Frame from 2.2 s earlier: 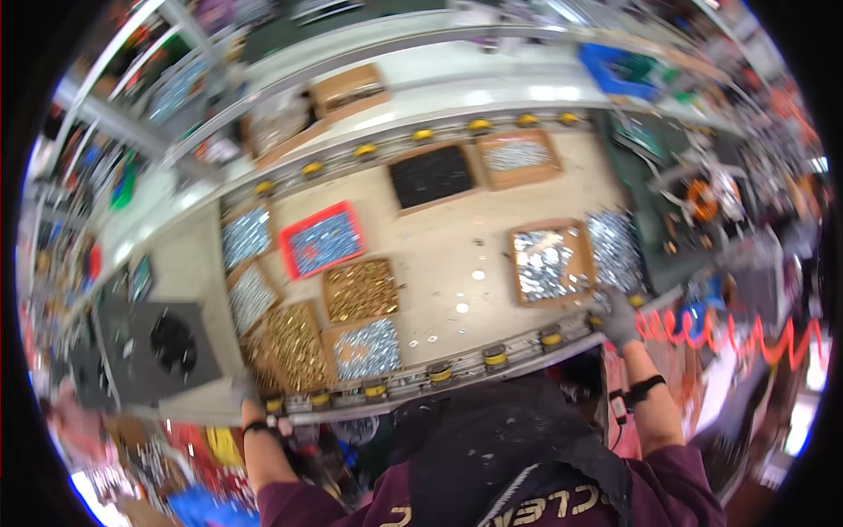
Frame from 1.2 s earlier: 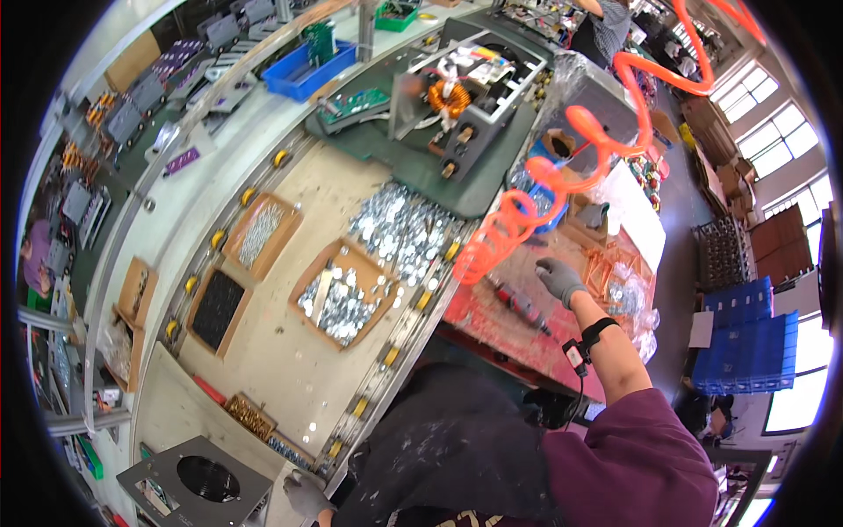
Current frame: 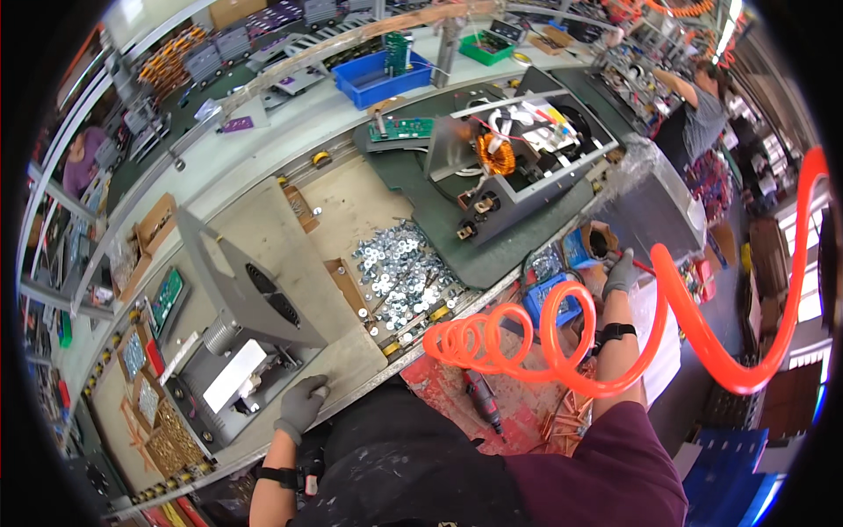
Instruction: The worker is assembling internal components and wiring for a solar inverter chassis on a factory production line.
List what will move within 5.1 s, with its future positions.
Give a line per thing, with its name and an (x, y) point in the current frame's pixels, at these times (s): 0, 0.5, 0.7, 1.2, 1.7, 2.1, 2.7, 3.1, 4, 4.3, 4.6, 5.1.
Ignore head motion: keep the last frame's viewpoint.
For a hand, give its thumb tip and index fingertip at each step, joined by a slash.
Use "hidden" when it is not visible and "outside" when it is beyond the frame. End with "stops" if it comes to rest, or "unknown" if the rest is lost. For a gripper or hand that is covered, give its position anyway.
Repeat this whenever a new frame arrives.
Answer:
beige conveyor pallet board: (270, 257) (223, 285) (220, 296) (203, 319) (210, 313) (218, 286) (216, 301) stops
gray inverter chassis with fan: (237, 349) (240, 349) (239, 349) (218, 377) (230, 373) (242, 345) (238, 357) stops
red-handled brush: (635, 263) (652, 300) (560, 344) (163, 407) (154, 419) outside (645, 259) (631, 249) (631, 249) (631, 249) hidden hidden
L-shaped copper bracket: hidden hidden hidden hidden hidden hidden hidden hidden (391, 419) (307, 447) (255, 477) (167, 382)
left hand: (326, 392)/(325, 380) (269, 416)/(270, 406) (276, 423)/(276, 411) (236, 470)/(237, 461) (241, 463)/(242, 454) (277, 441)/(280, 433) (309, 455)/(308, 445) (347, 442)/(345, 432) (381, 420)/(378, 406) (312, 457)/(301, 448) (269, 480)/(264, 472) (176, 392)/(178, 387)
right hand: (630, 248)/(617, 249) (660, 293)/(651, 287) (681, 373)/(661, 387) (168, 390)/(166, 384) (178, 394)/(177, 389) (493, 461)/(482, 444) (632, 256)/(632, 247) (594, 365)/(592, 360) (403, 423)/(397, 413) (369, 304)/(366, 299) (378, 290)/(373, 286) (378, 395)/(375, 385)

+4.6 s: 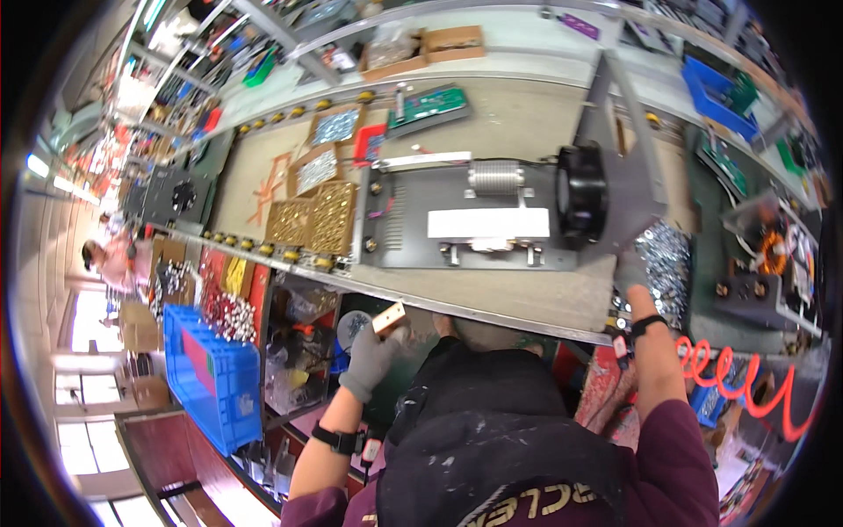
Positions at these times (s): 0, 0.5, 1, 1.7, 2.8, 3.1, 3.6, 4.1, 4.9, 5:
L-shaped copper bracket: (389, 318) (367, 171) (360, 164) (389, 174) (386, 176) (379, 173) (382, 175) (388, 171) (395, 169) (399, 172)
left hand: (403, 332)/(402, 320) (370, 185)/(374, 182) (363, 178)/(370, 174) (383, 190)/(382, 181) (376, 187)/(377, 179) (370, 186)/(370, 178) (374, 188)/(376, 177) (382, 184)/(382, 174) (389, 181)/(389, 174) (391, 182)/(391, 175)
right hand: (618, 263)/(616, 256) (570, 347)/(572, 337) (401, 226)/(410, 216) (389, 198)/(393, 194) (386, 192)/(386, 203) (378, 189)/(379, 199) (384, 189)/(381, 198) (390, 192)/(388, 195) (399, 194)/(403, 205) (403, 193)/(408, 202)

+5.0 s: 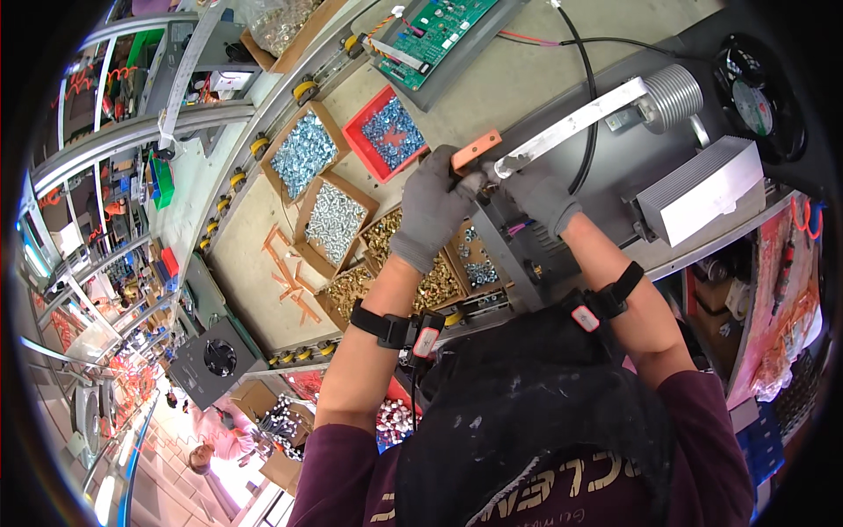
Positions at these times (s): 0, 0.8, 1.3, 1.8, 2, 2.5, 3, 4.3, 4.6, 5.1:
L-shaped copper bracket: (472, 152) (518, 125) (499, 116) (499, 116) (499, 116) (499, 116) (507, 114) (578, 185) (575, 192) (578, 192)
brass bolt: hidden hidden hidden hidden hidden hidden (570, 213) (603, 175) (595, 182) (603, 184)
left hand: (476, 175)/(462, 163) (528, 153)/(501, 138) (470, 166)/(465, 151) (450, 185)/(457, 168) (439, 200)/(447, 172) (495, 225)/(512, 191) (514, 123)/(500, 122) (574, 204)/(563, 178) (574, 209)/(565, 187) (575, 210)/(567, 189)
right hand: (493, 173)/(500, 176) (535, 152)/(535, 171) (559, 190)/(559, 198) (494, 202)/(487, 178) (464, 213)/(442, 183) (496, 241)/(490, 222) (568, 220)/(560, 215) (629, 193)/(623, 172) (601, 200)/(600, 182) (593, 194)/(598, 177)

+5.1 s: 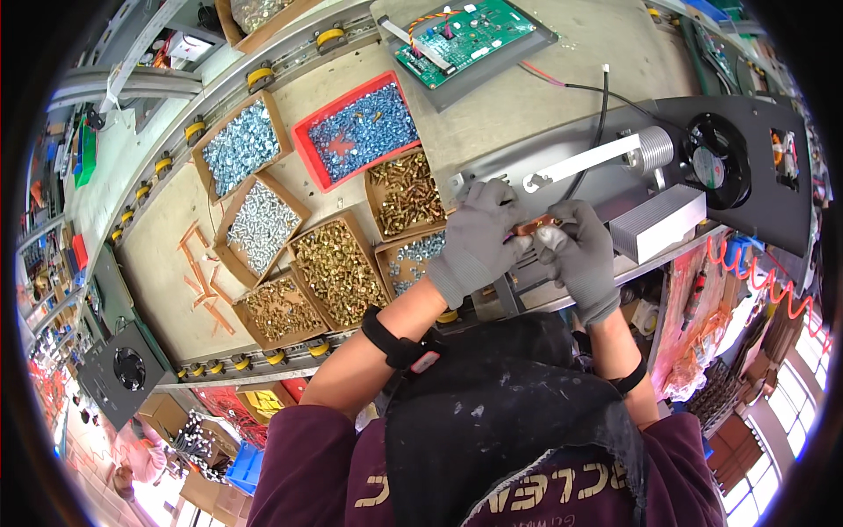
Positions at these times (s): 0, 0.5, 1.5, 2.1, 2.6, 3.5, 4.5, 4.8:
L-shaped copper bracket: (529, 227) (528, 221) (523, 177) (520, 175) (518, 180) (528, 171) (512, 189) (512, 189)
red pneumatic screwdriver: hidden hidden hidden (706, 307) (692, 283) (746, 224) (652, 240) (641, 236)
brass bolt: (553, 221) (551, 214) (539, 175) (539, 178) (540, 181) hidden (524, 191) (524, 191)
left hand: (523, 241)/(519, 222) (523, 239)/(514, 216) (519, 182)/(492, 182) (509, 174)/(494, 181) (502, 179)/(483, 185) (519, 177)/(494, 174) (426, 211)/(416, 208) (438, 259)/(429, 252)
right hand: (543, 229)/(548, 215) (540, 224)/(544, 203) (572, 149)/(556, 177) (673, 294)/(663, 281) (682, 283)/(690, 281) (664, 164)/(665, 108) (598, 176)/(591, 131) (605, 180)/(593, 120)

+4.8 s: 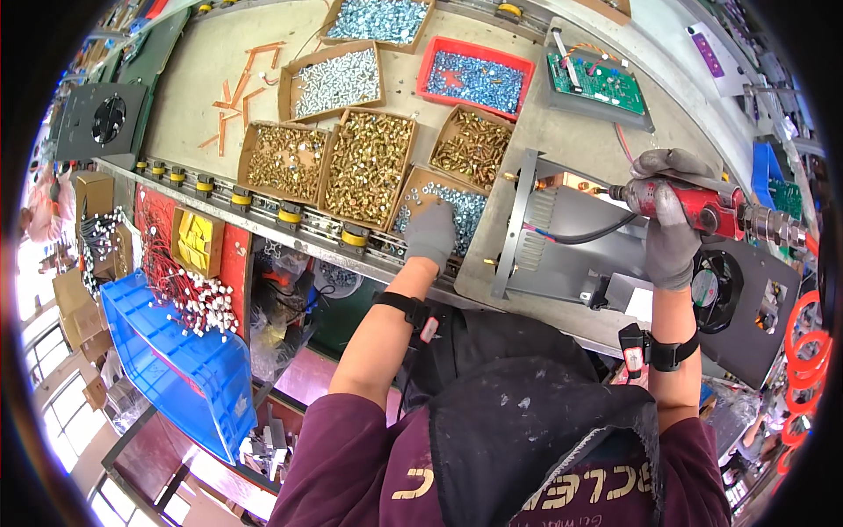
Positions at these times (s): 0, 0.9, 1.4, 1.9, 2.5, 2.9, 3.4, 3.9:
red pneumatic screwdriver: (685, 207) (702, 213) (701, 213) (703, 216) (691, 218) stops
left hand: (446, 222)/(443, 212) (454, 222)/(467, 218) (571, 195)/(580, 194) (565, 192)/(580, 187) (574, 194)/(582, 191) (576, 200)/(585, 194) (580, 196)/(586, 193) (573, 190)/(580, 181)
right hand: (660, 190)/(670, 152) (660, 192)/(666, 155) (655, 193)/(663, 160) (646, 193)/(658, 169) (636, 199)/(653, 173) (638, 196)/(652, 185) (636, 196)/(650, 164) (634, 195)/(649, 173)

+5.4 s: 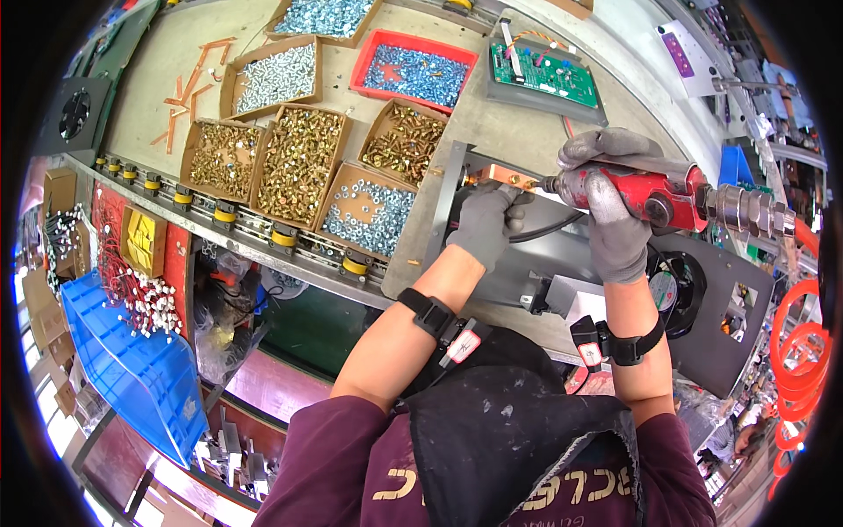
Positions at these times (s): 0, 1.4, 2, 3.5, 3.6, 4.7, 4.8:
red pneumatic screwdriver: (635, 194) (636, 194) (636, 209) (608, 194) (609, 196) (593, 201) (607, 173)
left hand: (509, 190)/(517, 191) (533, 201)/(524, 205) (519, 197)/(518, 196) (500, 206)/(516, 185) stops
right hand: (584, 177)/(598, 142) (577, 166)/(583, 155) (586, 200)/(596, 155) (547, 178)/(555, 158) (547, 178)/(553, 158) (532, 162)/(544, 154) (539, 157)/(550, 151)

